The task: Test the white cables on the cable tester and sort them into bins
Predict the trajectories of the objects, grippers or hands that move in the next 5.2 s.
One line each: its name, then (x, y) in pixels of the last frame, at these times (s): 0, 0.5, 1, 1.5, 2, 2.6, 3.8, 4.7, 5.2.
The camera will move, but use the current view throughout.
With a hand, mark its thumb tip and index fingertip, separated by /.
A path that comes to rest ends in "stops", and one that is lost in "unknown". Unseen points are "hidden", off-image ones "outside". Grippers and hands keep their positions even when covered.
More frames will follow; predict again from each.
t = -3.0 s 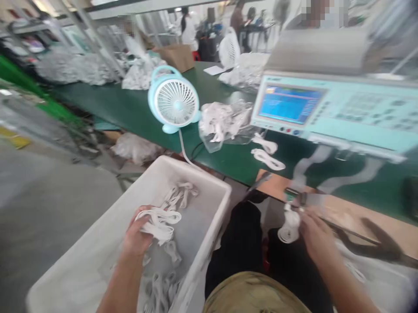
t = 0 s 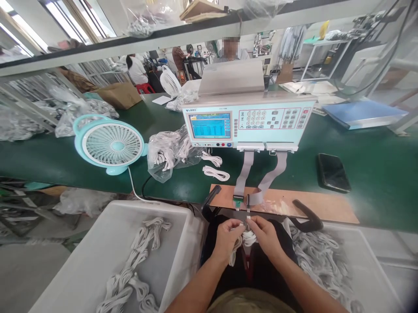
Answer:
coiled white cable: (234, 255) (233, 241) (231, 241) (238, 243) (238, 240) (234, 243) (279, 254) (251, 256) (249, 232)
left hand: (245, 227)/(244, 227) (245, 222)/(242, 232) (240, 214)/(237, 226) (238, 213)/(244, 215) (240, 212)/(244, 218) (241, 209)/(235, 221) (269, 247)/(268, 239) (248, 236)/(250, 243) (244, 219)/(246, 224)
right hand: (248, 219)/(249, 227) (247, 216)/(248, 222) (247, 214)/(246, 219) (248, 213)/(243, 215) (247, 214)/(243, 216) (245, 217)/(246, 218) (279, 242)/(270, 248) (259, 255)/(249, 252) (250, 218)/(249, 224)

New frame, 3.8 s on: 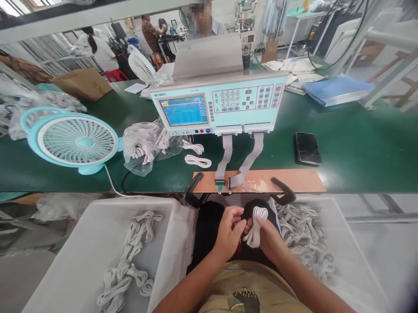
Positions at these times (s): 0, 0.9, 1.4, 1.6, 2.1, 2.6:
coiled white cable: (256, 226) (230, 231) (230, 211) stops
left hand: (245, 221)/(246, 215) (228, 214)/(230, 221) (224, 201)/(227, 205) (223, 201)/(226, 205) (218, 198)/(218, 209) (220, 196)/(222, 204)
right hand: (256, 216)/(249, 222) (237, 230)/(229, 229) (230, 199)/(230, 204) (230, 199)/(230, 203) (226, 194)/(226, 200) (227, 195)/(224, 197)

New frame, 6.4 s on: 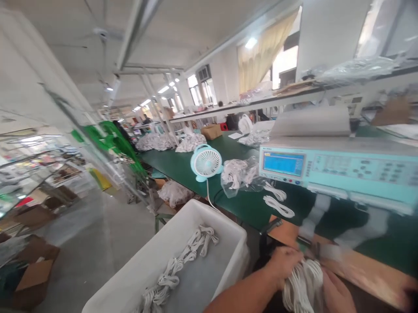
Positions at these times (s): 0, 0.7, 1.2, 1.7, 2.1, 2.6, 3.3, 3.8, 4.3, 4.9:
coiled white cable: (300, 289) outside outside (318, 289) (317, 288) (318, 291) (310, 283) (308, 281) (309, 284) hidden
coiled white cable: (289, 294) hidden hidden hidden hidden (283, 291) (285, 286) (288, 289) (289, 290) outside
left hand: (306, 254)/(301, 262) (340, 297)/outside (318, 294)/(322, 302) (302, 275)/(319, 277) (299, 274)/(310, 278) (305, 268)/(306, 278) (300, 257)/(301, 271) (302, 255)/(304, 268) (304, 253)/(300, 265) (301, 268)/(310, 285)

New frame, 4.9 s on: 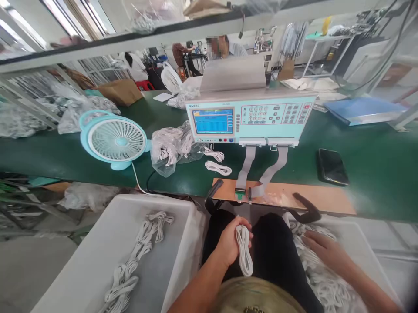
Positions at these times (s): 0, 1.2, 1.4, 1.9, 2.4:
coiled white cable: (244, 250) (252, 228) (249, 227) (250, 226) (243, 221)
left hand: (240, 216)/(247, 224) (249, 217)/(247, 211) (247, 215)/(247, 212) (245, 213)/(245, 217) (240, 207)/(238, 217)
right hand: (299, 237)/(304, 243) (252, 210)/(251, 216) (249, 207)/(250, 216) (249, 208)/(249, 215) (248, 205)/(248, 213)

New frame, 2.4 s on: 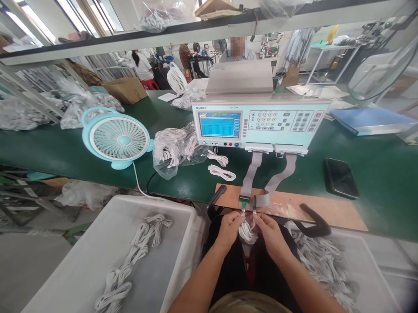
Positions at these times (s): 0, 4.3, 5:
coiled white cable: hidden (252, 256) (252, 244)
right hand: (253, 215)/(253, 223) (261, 266)/(256, 260) (260, 238)/(257, 240)

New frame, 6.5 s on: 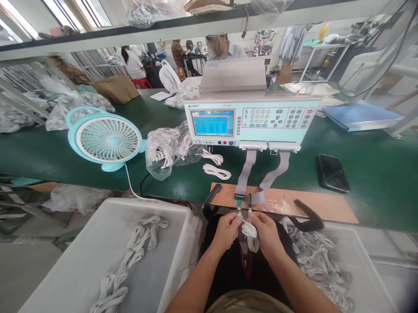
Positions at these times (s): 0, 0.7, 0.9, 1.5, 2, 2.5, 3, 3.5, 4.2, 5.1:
coiled white cable: (250, 233) (249, 235) (246, 233) (247, 229) (291, 253) hidden hidden hidden hidden hidden
coiled white cable: (235, 248) (236, 243) (237, 240) (240, 250) (243, 260) (266, 247) (265, 240) (262, 241) (262, 257) (251, 232)
left hand: (243, 217)/(244, 225) (242, 212)/(245, 217) (242, 212)/(245, 217) (243, 209)/(238, 220) (237, 218)/(242, 228) (263, 247)/(256, 235) (261, 263)/(264, 257) (265, 273)/(263, 270) (264, 276)/(264, 276) (244, 220)/(243, 225)
right hand: (250, 213)/(251, 220) (250, 213)/(250, 219) (249, 214)/(249, 217) (250, 216)/(249, 217) (283, 237)/(285, 243) (265, 248)/(255, 248) (263, 244)/(259, 250) (263, 248)/(261, 256) (260, 250)/(258, 259) (252, 217)/(250, 223)

